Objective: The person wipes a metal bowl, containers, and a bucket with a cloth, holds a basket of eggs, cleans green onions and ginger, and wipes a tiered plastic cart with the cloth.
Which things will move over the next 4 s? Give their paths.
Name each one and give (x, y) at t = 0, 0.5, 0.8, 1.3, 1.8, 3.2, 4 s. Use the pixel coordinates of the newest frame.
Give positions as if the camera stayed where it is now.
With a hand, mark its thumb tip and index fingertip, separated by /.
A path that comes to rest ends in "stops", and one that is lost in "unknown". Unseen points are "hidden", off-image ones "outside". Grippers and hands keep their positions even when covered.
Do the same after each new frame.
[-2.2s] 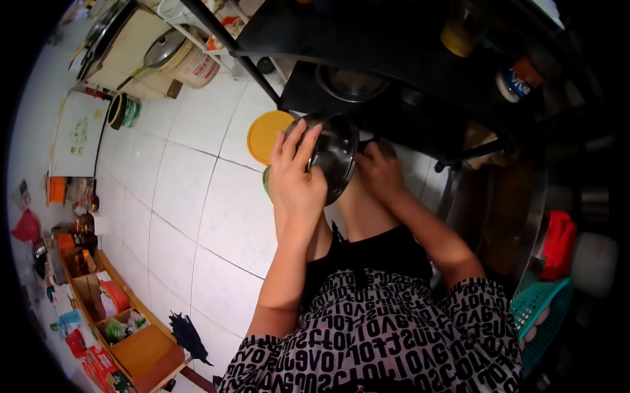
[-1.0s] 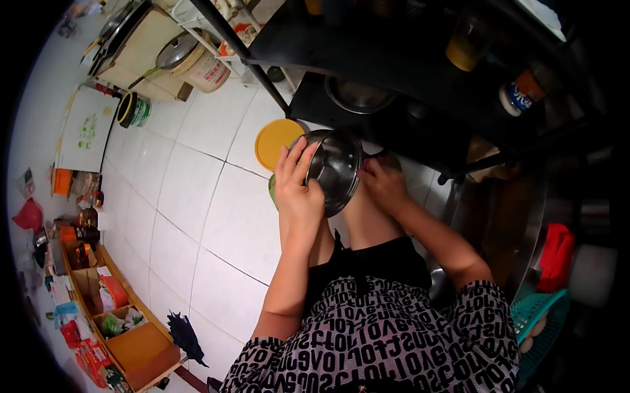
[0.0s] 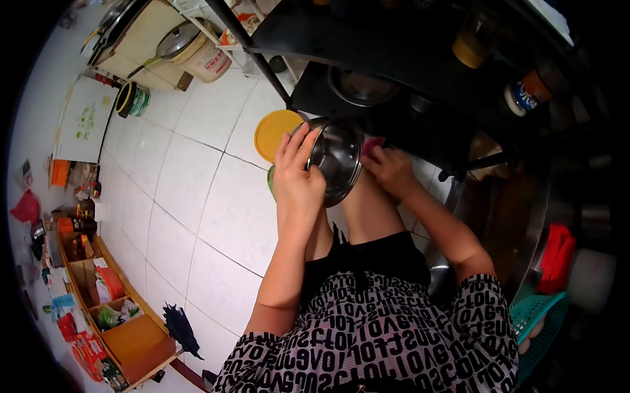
pink cloth: (372, 147) (382, 181) (368, 155) (383, 188) (382, 180) (367, 146) (365, 147)
right hand: (371, 164)/(362, 158) (348, 203)/(344, 199) (366, 172)/(359, 166) (350, 201)/(351, 198) (361, 192)/(360, 179) (368, 150)/(367, 143) (362, 140)/(368, 140)

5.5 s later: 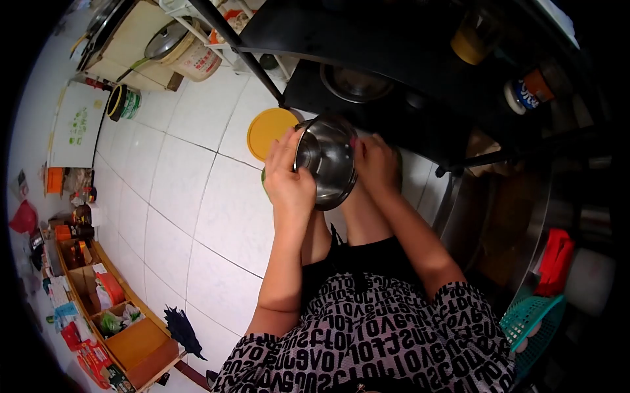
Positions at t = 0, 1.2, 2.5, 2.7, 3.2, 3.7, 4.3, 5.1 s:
pink cloth: (355, 144) hidden hidden hidden (389, 169) (357, 151) hidden hidden
right hand: (357, 142)/(359, 145) (356, 163)/(364, 161) (359, 148)/(363, 149) (359, 170)/(363, 170) (358, 180)/(361, 178) (357, 151)/(363, 148) (360, 155)/(367, 153) (352, 135)/(354, 136)

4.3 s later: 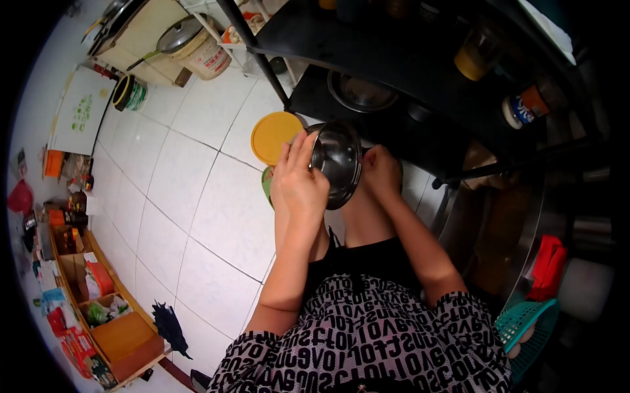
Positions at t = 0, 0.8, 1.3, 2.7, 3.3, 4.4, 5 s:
left hand: (307, 170)/(313, 136) (302, 170)/(307, 136) (306, 172)/(313, 137) (307, 178)/(317, 147) (297, 182)/(303, 153) (290, 174)/(301, 146) (290, 175)/(299, 145)
right hand: (363, 159)/(369, 158) (357, 140)/(358, 141) (358, 173)/(362, 173) (355, 192)/(354, 192) (357, 197)/(354, 194) (347, 200)/(347, 196) (349, 200)/(349, 198)

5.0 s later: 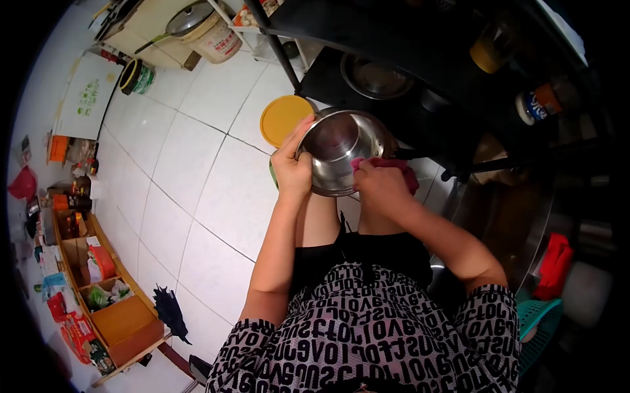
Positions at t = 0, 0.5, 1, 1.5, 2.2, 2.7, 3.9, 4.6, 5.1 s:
steel saucepan with black handle: (341, 150) (343, 147) (344, 144) (340, 146) (336, 150) (337, 150) (340, 148) (296, 125) (328, 146)
pink cloth: (396, 172) (395, 186) (380, 187) (377, 186) (338, 153) (332, 152) (437, 178) (409, 240) (315, 162)
left hand: (302, 155)/(313, 124) (301, 151)/(308, 124) (274, 144)/(304, 127) (305, 140)/(305, 126) (305, 160)/(306, 126) (303, 159)/(305, 124) (313, 165)/(293, 155) (330, 148)/(319, 135) (346, 170)/(324, 139)
right hand: (361, 184)/(361, 181) (326, 180)/(328, 180) (302, 143)/(303, 142) (313, 118)/(312, 120) (345, 104)/(341, 104) (334, 104)/(322, 109) (389, 183)/(401, 174) (410, 199)/(405, 193) (519, 67)/(445, 26)

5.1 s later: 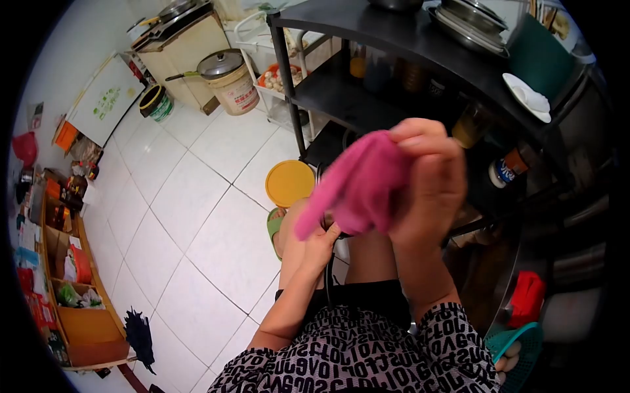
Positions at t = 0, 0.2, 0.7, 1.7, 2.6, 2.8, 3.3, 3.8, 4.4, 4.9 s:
steel saucepan with black handle: (335, 201) (323, 197) (344, 219) (326, 201) (333, 214) (321, 214) (327, 212) (333, 212) (352, 232) (345, 213)
pink cloth: (359, 185) (312, 198) (337, 183) (322, 199) (352, 191) (336, 194) (350, 206) (341, 198) (374, 189) (360, 198)
left hand: (347, 220)/(332, 196) (328, 218)/(319, 196) (348, 234)/(344, 228) (319, 226)/(314, 229) (324, 244)/(319, 243) (312, 239)/(308, 236) (319, 239)/(314, 239) (305, 221)/(307, 221) (326, 269)/(324, 258) (324, 205)/(325, 214)
right hand: (422, 155)/(404, 143) (331, 218)/(337, 197) (350, 180)/(357, 164) (307, 237)/(314, 207) (326, 163)/(324, 173) (327, 166)/(324, 171) (329, 162)/(326, 176) (309, 229)/(329, 196) (349, 180)/(343, 182) (338, 183)/(341, 165)

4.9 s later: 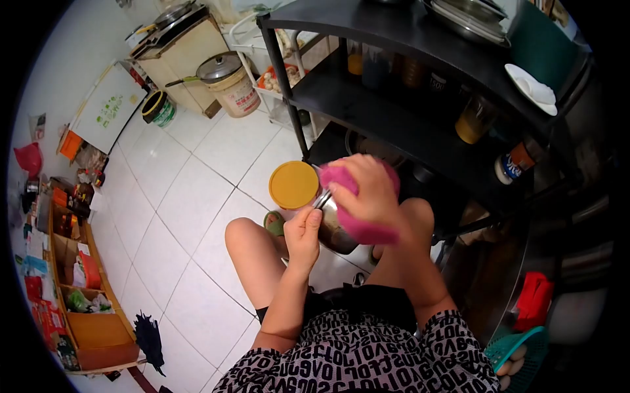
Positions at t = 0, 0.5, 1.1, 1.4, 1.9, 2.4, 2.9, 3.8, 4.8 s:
steel saucepan with black handle: (343, 218) (338, 218) (326, 221) (319, 223) (323, 220) (329, 225) (328, 220) (324, 217) (336, 238)
pink cloth: (356, 203) (343, 199) (335, 216) (341, 217) (337, 220) (308, 261) (303, 262) (331, 262) (364, 189)
left hand: (321, 211)/(323, 220) (313, 226)/(313, 231) (302, 227)/(305, 235) (288, 227)/(296, 237) (302, 230)/(303, 235) (316, 227)/(310, 231) (313, 232)/(307, 234) (287, 226)/(295, 234) (288, 249)/(296, 242)
right hand: (333, 188)/(336, 169) (348, 160)/(339, 178) (331, 189)/(335, 177) (325, 217)/(338, 186) (340, 182)/(333, 181) (297, 238)/(325, 197) (291, 255)/(316, 218) (382, 236)/(356, 238) (364, 187)/(348, 176)

